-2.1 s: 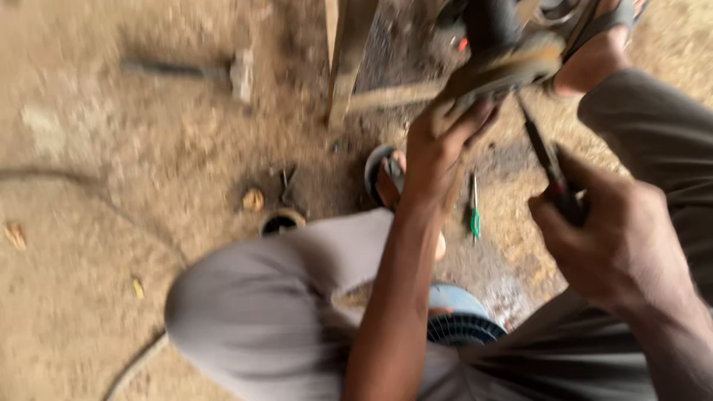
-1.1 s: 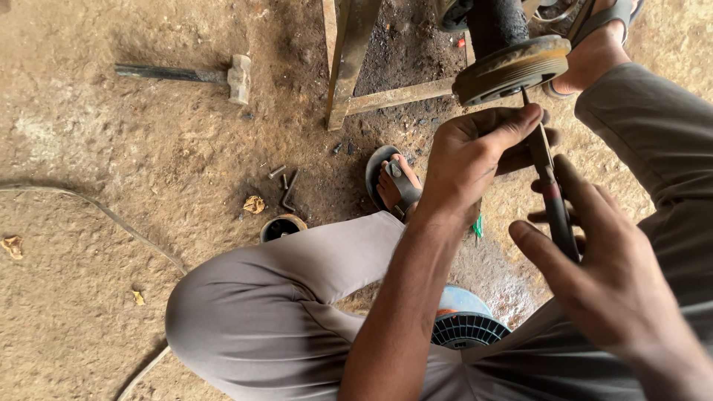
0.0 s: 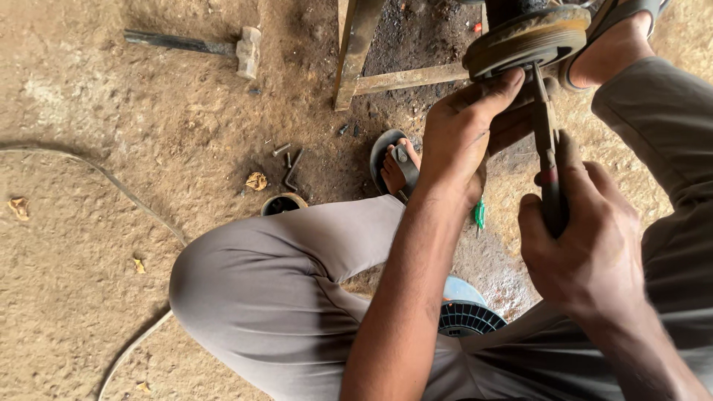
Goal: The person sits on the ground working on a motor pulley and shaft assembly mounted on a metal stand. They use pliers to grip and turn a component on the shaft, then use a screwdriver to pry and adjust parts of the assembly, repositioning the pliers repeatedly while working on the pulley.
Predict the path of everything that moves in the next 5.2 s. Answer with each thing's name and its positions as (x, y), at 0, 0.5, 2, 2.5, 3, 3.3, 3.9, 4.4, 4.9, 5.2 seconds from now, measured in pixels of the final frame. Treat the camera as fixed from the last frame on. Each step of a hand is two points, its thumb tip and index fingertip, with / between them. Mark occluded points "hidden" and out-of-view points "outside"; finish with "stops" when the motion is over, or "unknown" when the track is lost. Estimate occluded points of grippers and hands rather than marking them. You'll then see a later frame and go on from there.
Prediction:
pliers with dark red handles: (548, 156) (551, 158) (551, 160) (558, 158) (551, 136) (543, 139) (543, 139) (551, 139) (554, 131) (554, 130)
green-handled screwdriver: (479, 212) (479, 212) (479, 212) (479, 212) (479, 212) (479, 212) (479, 212) (487, 184) (456, 154) (396, 139)
left hand: (518, 83)/(524, 82) (527, 92)/(523, 87) (536, 102)/(534, 87) (535, 95)/(535, 87) (512, 67)/(521, 64) (506, 71)/(519, 61) (486, 146)/(476, 157) (482, 209)/(475, 195) (442, 174)/(446, 177) (425, 158)/(419, 151)
right hand: (529, 197)/(555, 148) (527, 207)/(540, 174) (527, 207)/(572, 134) (536, 205)/(551, 191) (535, 189)/(558, 174) (533, 185)/(552, 162) (527, 186)/(553, 159) (534, 192)/(582, 125) (539, 187)/(572, 147) (538, 186)/(584, 122)

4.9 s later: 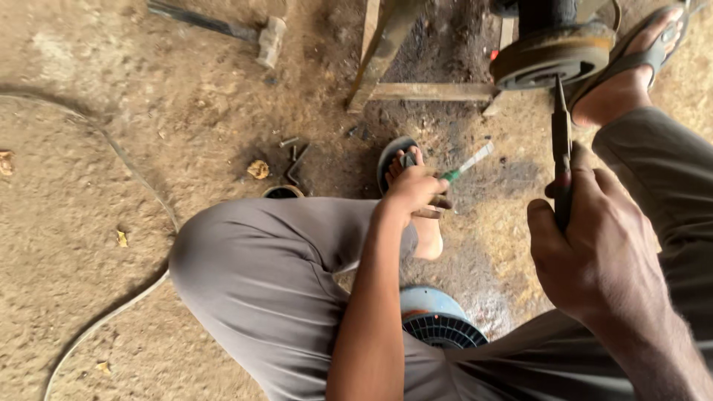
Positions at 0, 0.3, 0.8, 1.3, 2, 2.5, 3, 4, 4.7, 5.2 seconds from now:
pliers with dark red handles: (561, 156) (562, 155) (560, 160) (555, 163) (552, 165) (549, 160) stops
green-handled screwdriver: (460, 169) (414, 143) (610, 66) (637, 106) (676, 127) (700, 140) (678, 94) outside outside hidden
left hand: (444, 187)/(446, 191) (436, 166)/(430, 159) (568, 79)/(553, 48) (537, 100)/(558, 72) (555, 81)/(594, 57) (527, 119)/(564, 95) (496, 109)/(545, 89) (540, 114)/(569, 89) (573, 111)/(598, 87) (568, 65)/(621, 28)
right hand: (542, 205)/(575, 174) (541, 205)/(589, 151) (541, 207)/(573, 162) (540, 209)/(578, 153) (539, 210)/(573, 154) (537, 208)/(578, 154) (527, 212)/(575, 153) (532, 206)/(569, 152) (530, 218)/(570, 152) (534, 206)/(570, 153)

